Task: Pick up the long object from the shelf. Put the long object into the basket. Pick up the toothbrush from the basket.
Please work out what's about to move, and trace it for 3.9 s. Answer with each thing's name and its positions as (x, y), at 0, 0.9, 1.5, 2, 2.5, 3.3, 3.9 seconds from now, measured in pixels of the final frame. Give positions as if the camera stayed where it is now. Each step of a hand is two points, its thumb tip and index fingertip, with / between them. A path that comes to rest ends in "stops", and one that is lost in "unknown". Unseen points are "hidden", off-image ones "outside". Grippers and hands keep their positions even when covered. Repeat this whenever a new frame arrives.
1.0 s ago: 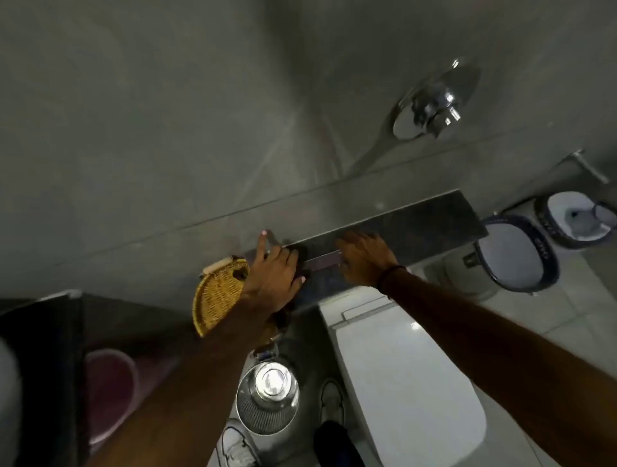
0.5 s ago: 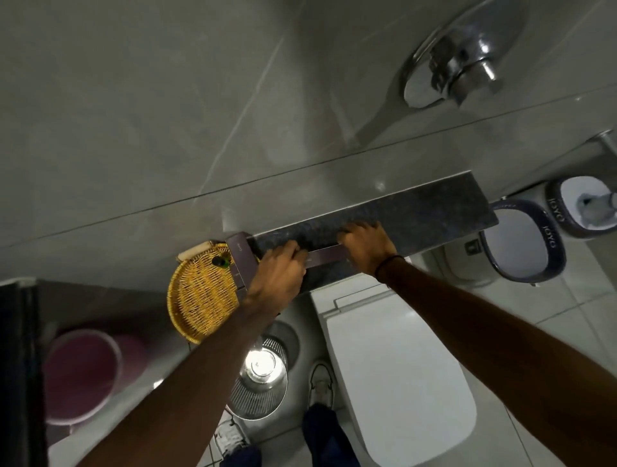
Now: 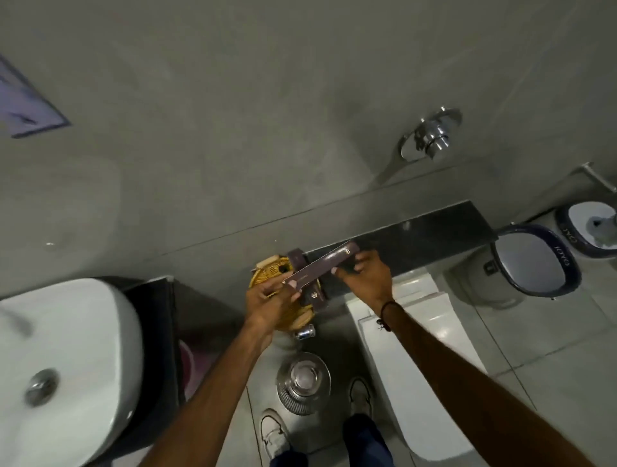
long brown cardboard box: (322, 265) (241, 229) (243, 232) (249, 222) (284, 276) (280, 406) (280, 406)
white toothbrush: hidden hidden hidden (213, 287) (214, 295) (235, 327) (272, 297)
small red and white toothpaste tube: hidden hidden hidden hidden (187, 314) (204, 325) (226, 304)
left hand: (296, 284)/(294, 274) (189, 285)/(210, 280) (198, 292)/(215, 287) (196, 291)/(213, 293) (167, 309)/(186, 318) (184, 302)/(190, 326) (225, 308)/(227, 304)
right hand: (332, 271)/(350, 262) (169, 271)/(196, 254) (159, 288)/(187, 258) (185, 265)/(214, 244) (272, 305)/(289, 287) (239, 316)/(247, 321) (290, 304)/(288, 312)

